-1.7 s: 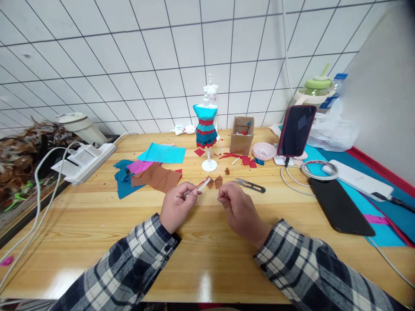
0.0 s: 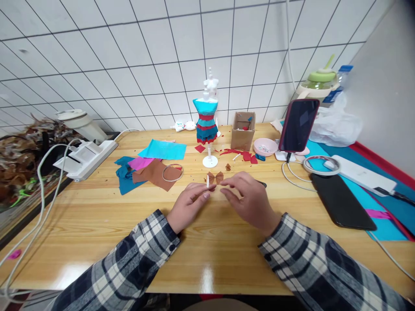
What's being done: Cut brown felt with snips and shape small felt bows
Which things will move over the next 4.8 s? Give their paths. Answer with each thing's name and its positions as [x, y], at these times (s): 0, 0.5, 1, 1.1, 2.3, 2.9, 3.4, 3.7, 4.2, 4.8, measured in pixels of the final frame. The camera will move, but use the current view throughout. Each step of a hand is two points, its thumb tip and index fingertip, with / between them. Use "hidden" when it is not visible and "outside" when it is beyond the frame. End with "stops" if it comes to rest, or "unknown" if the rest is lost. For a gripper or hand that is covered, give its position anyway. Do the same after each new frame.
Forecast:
short strip of white tape: [208, 182] [213, 188] [213, 191] [214, 194] [208, 197] [211, 200] [209, 199] [207, 197] [211, 200] [207, 199]
left hand: [209, 194]/[216, 190] [215, 204]/[223, 197] [212, 204]/[220, 200] [213, 204]/[220, 202] [207, 198]/[212, 205] [210, 201]/[213, 206] [209, 199]/[212, 207] [206, 200]/[210, 207] stops
right hand: [224, 188]/[221, 184] [218, 195]/[216, 195] [218, 196]/[215, 198] [219, 196]/[217, 198] [214, 201]/[209, 199] [215, 200]/[212, 201] [215, 202]/[208, 202] [214, 203]/[207, 201] [215, 200]/[212, 202] [214, 203]/[207, 201]

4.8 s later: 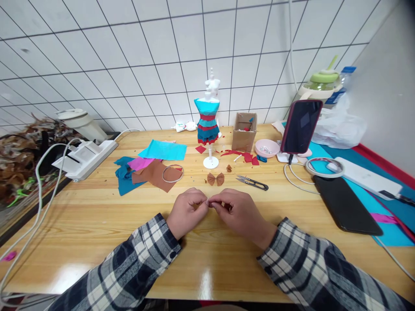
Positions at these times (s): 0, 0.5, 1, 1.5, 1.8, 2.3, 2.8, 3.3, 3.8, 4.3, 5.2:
short strip of white tape: [208, 200] [208, 200] [216, 187] [227, 183] [231, 172] [249, 123] hidden hidden hidden hidden hidden
left hand: [209, 200]/[209, 211] [208, 201]/[209, 212] [215, 194]/[219, 200] [215, 203]/[219, 212] [213, 203]/[218, 212] [209, 204]/[215, 212] [208, 203]/[215, 210] [215, 206]/[219, 215] [217, 210]/[219, 220] [213, 202]/[214, 214] [221, 202]/[219, 183]
right hand: [215, 205]/[208, 203] [214, 205]/[210, 203] [220, 193]/[218, 194] [233, 179]/[233, 182] [241, 170]/[240, 173] [256, 120]/[255, 123] [255, 129]/[250, 128] [232, 187]/[221, 175] [228, 196]/[218, 196] [230, 187]/[227, 191] [225, 191]/[222, 192]

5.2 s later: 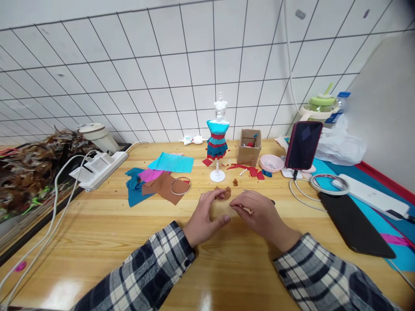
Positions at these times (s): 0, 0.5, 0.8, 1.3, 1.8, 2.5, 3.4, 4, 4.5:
black thread snips: [272, 202] [272, 202] [272, 202] [272, 202] [272, 202] [272, 202] [254, 195] stops
left hand: [231, 216]/[228, 197] [227, 207]/[230, 215] [228, 210]/[229, 223] [223, 207]/[224, 217] [247, 219]/[241, 211] [254, 218]/[248, 209] [253, 218]/[246, 209] [250, 215]/[243, 211] [251, 217]/[244, 213]
right hand: [234, 206]/[231, 207] [239, 201]/[236, 201] [242, 207]/[232, 189] [244, 198]/[238, 191] [259, 187]/[255, 184] [260, 189]/[255, 183] [257, 192]/[252, 188] [257, 198]/[259, 193] [253, 192]/[251, 192]

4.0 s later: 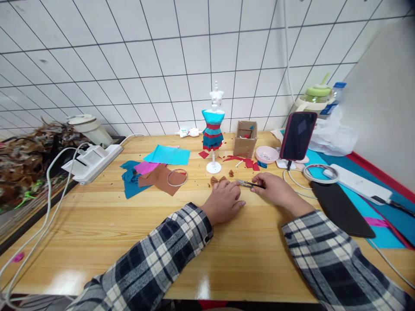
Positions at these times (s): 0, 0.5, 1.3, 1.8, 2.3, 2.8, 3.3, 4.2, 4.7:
black thread snips: [250, 185] [248, 186] [256, 192] [264, 220] [256, 214] stops
left hand: [245, 204]/[238, 201] [246, 206]/[238, 202] [249, 208]/[245, 194] [255, 228]/[253, 219] [250, 211]/[244, 203] [254, 208]/[247, 194] [252, 208]/[247, 197] stops
right hand: [252, 188]/[254, 184] [248, 183]/[246, 183] [257, 176]/[256, 177] [257, 170]/[258, 173] [253, 182]/[252, 184] [253, 182]/[253, 184] [255, 182]/[253, 184] [259, 182]/[249, 181] [263, 183]/[250, 183]

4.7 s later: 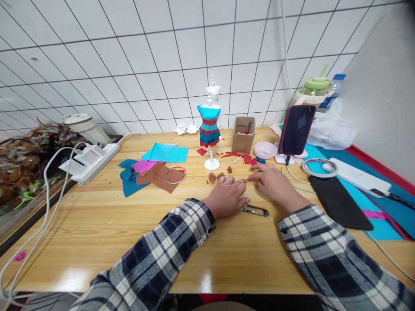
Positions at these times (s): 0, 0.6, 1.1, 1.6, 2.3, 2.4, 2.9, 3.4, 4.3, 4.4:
right hand: [261, 179]/[248, 179] [259, 179]/[247, 177] [258, 179]/[248, 180] [252, 178]/[249, 179] [253, 179]/[248, 177] [253, 179]/[249, 180] [253, 181]/[244, 172] [254, 180]/[244, 172] [262, 178]/[251, 179] [259, 181]/[249, 181]

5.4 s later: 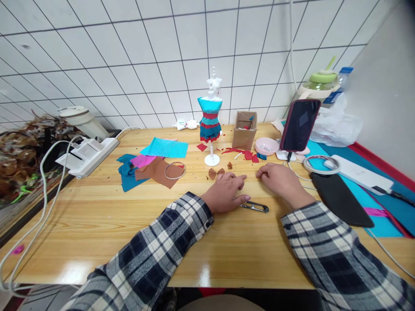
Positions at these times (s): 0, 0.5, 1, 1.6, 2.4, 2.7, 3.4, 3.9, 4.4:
thin white tape roll: [174, 170] [174, 170] [174, 170] [174, 170] [174, 170] [174, 170] [174, 170] [158, 158] [162, 152]
black thread snips: [254, 206] [254, 206] [254, 206] [254, 206] [254, 206] [254, 206] [250, 204] [249, 201] [248, 196]
brown felt sheet: [160, 171] [160, 171] [160, 171] [160, 171] [160, 171] [160, 171] [157, 168] [164, 172] [153, 164]
left hand: [250, 199]/[249, 180] [249, 200]/[244, 188] [249, 200]/[245, 187] [249, 199]/[243, 188] [249, 198]/[244, 185] [249, 194]/[242, 187] [173, 178]/[171, 181] [168, 166]/[164, 160] [145, 159]/[151, 158]
right hand: [265, 174]/[258, 177] [261, 174]/[252, 174] [258, 177]/[247, 178] [257, 177]/[248, 177] [259, 175]/[248, 175] [260, 175]/[248, 171] [241, 201]/[246, 200] [239, 198]/[244, 198] [238, 190]/[242, 192]

